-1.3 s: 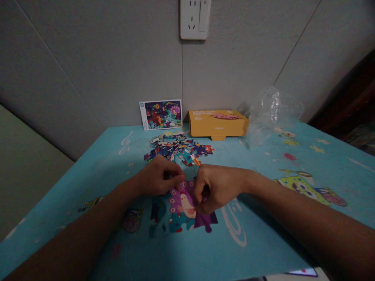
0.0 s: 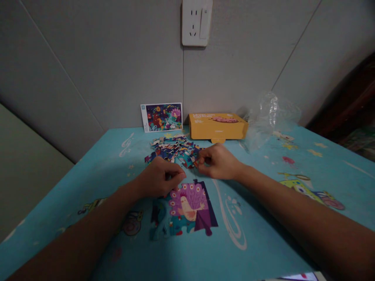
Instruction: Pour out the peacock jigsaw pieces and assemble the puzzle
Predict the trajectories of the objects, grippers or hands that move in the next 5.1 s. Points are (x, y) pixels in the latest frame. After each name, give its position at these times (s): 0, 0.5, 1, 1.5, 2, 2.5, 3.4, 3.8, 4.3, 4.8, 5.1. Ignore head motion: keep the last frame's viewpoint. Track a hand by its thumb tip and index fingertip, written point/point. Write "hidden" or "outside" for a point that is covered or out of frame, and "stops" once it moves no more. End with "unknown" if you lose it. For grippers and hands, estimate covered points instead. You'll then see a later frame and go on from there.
teal and white jigsaw piece: (187, 161) (185, 160) (187, 158) (183, 163) (183, 166) (183, 166) (186, 160) (186, 161) (186, 164) (179, 202) (182, 241)
left hand: (184, 177)/(182, 185) (175, 158)/(174, 165) (175, 159)/(177, 162) (180, 161)/(182, 160) (180, 163)/(179, 169) (180, 163)/(180, 169) (181, 165)/(184, 159) (181, 166)/(186, 159) (183, 165)/(183, 172) (180, 151)/(176, 169) (188, 182)/(177, 194)
right hand: (200, 168)/(203, 169) (191, 165)/(190, 151) (194, 161)/(188, 152) (189, 160)/(185, 158) (190, 161)/(187, 162) (190, 162)/(189, 166) (193, 156)/(196, 161) (193, 157)/(196, 163) (192, 157)/(194, 162) (180, 187)/(195, 191) (186, 228)/(200, 220)

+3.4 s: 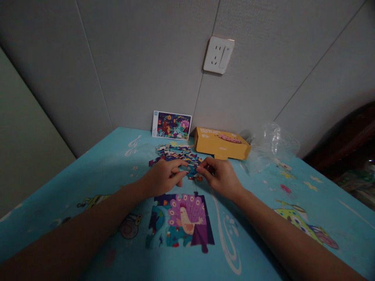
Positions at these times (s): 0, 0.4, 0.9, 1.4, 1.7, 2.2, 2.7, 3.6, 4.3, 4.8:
teal and white jigsaw piece: (192, 171) (192, 171) (192, 175) (182, 211) (182, 252) (181, 270) (180, 271) (181, 273) (179, 269) (161, 271)
left hand: (186, 174)/(189, 169) (185, 176)/(190, 170) (188, 175)/(186, 182) (189, 161)/(181, 178) (192, 193)/(179, 204) (190, 196)/(181, 204) stops
right hand: (198, 168)/(201, 173) (198, 169)/(199, 175) (197, 169)/(198, 175) (184, 197)/(197, 203) (184, 239)/(199, 233) (182, 272)/(196, 247) (182, 265)/(197, 242) (187, 255)/(174, 250) outside/(167, 246) outside/(155, 253)

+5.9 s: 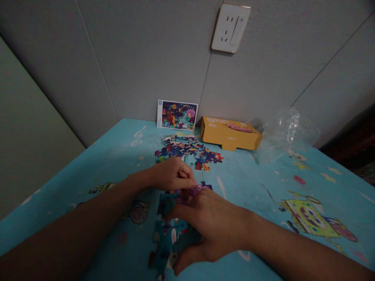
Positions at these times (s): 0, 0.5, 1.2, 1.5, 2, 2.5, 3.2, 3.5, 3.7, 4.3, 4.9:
assembled peacock puzzle section: (182, 204) (182, 205) (182, 203) (182, 205) (182, 203) (183, 206) (183, 206) (182, 206) (183, 206) (182, 205) (188, 189)
teal and white jigsaw piece: (163, 251) (162, 252) (163, 253) (163, 253) (163, 253) (164, 254) (164, 254) (163, 253) (163, 254) (163, 254) (171, 227)
left hand: (196, 186)/(191, 191) (196, 187)/(191, 192) (196, 186)/(192, 192) (196, 186)/(192, 193) (196, 186)/(193, 192) (197, 187)/(193, 192) (195, 187)/(193, 191) (195, 186)/(192, 191) (195, 187)/(192, 192) (195, 187)/(193, 192) (194, 174)/(192, 178)
right hand: outside/(169, 222) (172, 280)/(170, 226) (170, 273)/(166, 220) (177, 272)/(172, 241) (176, 266)/(164, 218) (178, 259)/(166, 242) (176, 260)/(168, 241) (171, 260)/(167, 234) (171, 259)/(162, 229) (174, 256)/(171, 228) (181, 221)/(173, 211)

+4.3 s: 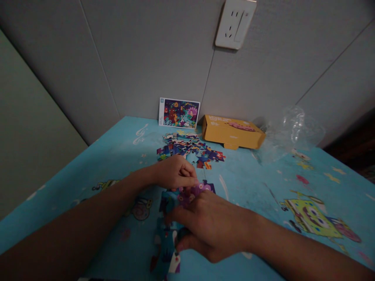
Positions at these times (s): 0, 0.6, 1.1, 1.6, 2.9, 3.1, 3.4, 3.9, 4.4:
assembled peacock puzzle section: (184, 203) (190, 187) (191, 186) (190, 186) (190, 187) (189, 186) (190, 187) (193, 188) (195, 199)
teal and white jigsaw piece: (166, 250) (174, 224) (173, 223) (172, 224) (175, 224) (176, 227) (177, 231) (226, 139) hidden
left hand: (197, 185)/(196, 190) (196, 172)/(194, 176) (195, 173)/(196, 175) (196, 174)/(196, 176) (196, 173)/(196, 175) (195, 174)/(196, 175) (195, 173)/(196, 175) (195, 168)/(194, 174) (190, 169)/(189, 173)
right hand: (176, 252)/(173, 225) (184, 218)/(175, 208) (173, 246)/(174, 200) (181, 246)/(175, 202) (179, 237)/(171, 222) (181, 245)/(172, 225) (182, 252)/(174, 234) (225, 142)/(225, 145) (244, 147)/(244, 149)

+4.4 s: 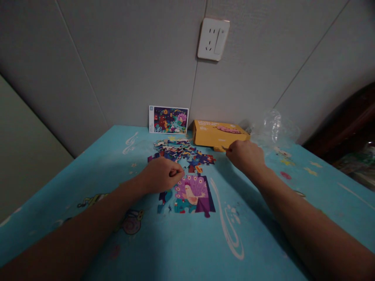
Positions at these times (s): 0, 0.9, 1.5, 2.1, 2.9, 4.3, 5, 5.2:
assembled peacock puzzle section: (186, 194) (186, 194) (186, 194) (186, 194) (186, 194) (186, 194) (191, 211) (191, 210)
left hand: (181, 175)/(181, 179) (185, 181)/(181, 188) (181, 165)/(178, 173) (172, 154)/(169, 163) (177, 167)/(174, 172) (181, 177)/(184, 179) (181, 186)/(178, 191) (178, 165)/(176, 170)
right hand: (231, 149)/(232, 151) (202, 159)/(204, 154) (200, 162)/(201, 149) (214, 154)/(218, 155) (188, 169)/(184, 161) (213, 158)/(212, 161) (194, 186)/(200, 186) (192, 172)/(197, 170)

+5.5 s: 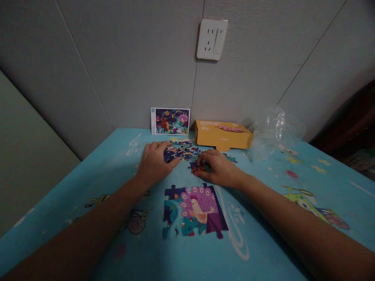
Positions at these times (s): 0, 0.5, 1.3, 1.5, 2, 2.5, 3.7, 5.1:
blue jigsaw piece with yellow marks: hidden hidden hidden hidden hidden (185, 145) (186, 141) (186, 173)
left hand: (176, 156)/(171, 144) (174, 159)/(172, 148) (173, 157)/(171, 148) (172, 156)/(170, 148) (173, 158)/(171, 148) (174, 160)/(171, 147) (177, 161)/(187, 145) (183, 173)/(182, 176)
right hand: (196, 172)/(199, 167) (191, 170)/(191, 160) (214, 149)/(210, 147) (216, 153)/(212, 152) (188, 165)/(185, 157) (190, 166)/(185, 155) (195, 168)/(180, 158) (187, 174)/(181, 169)

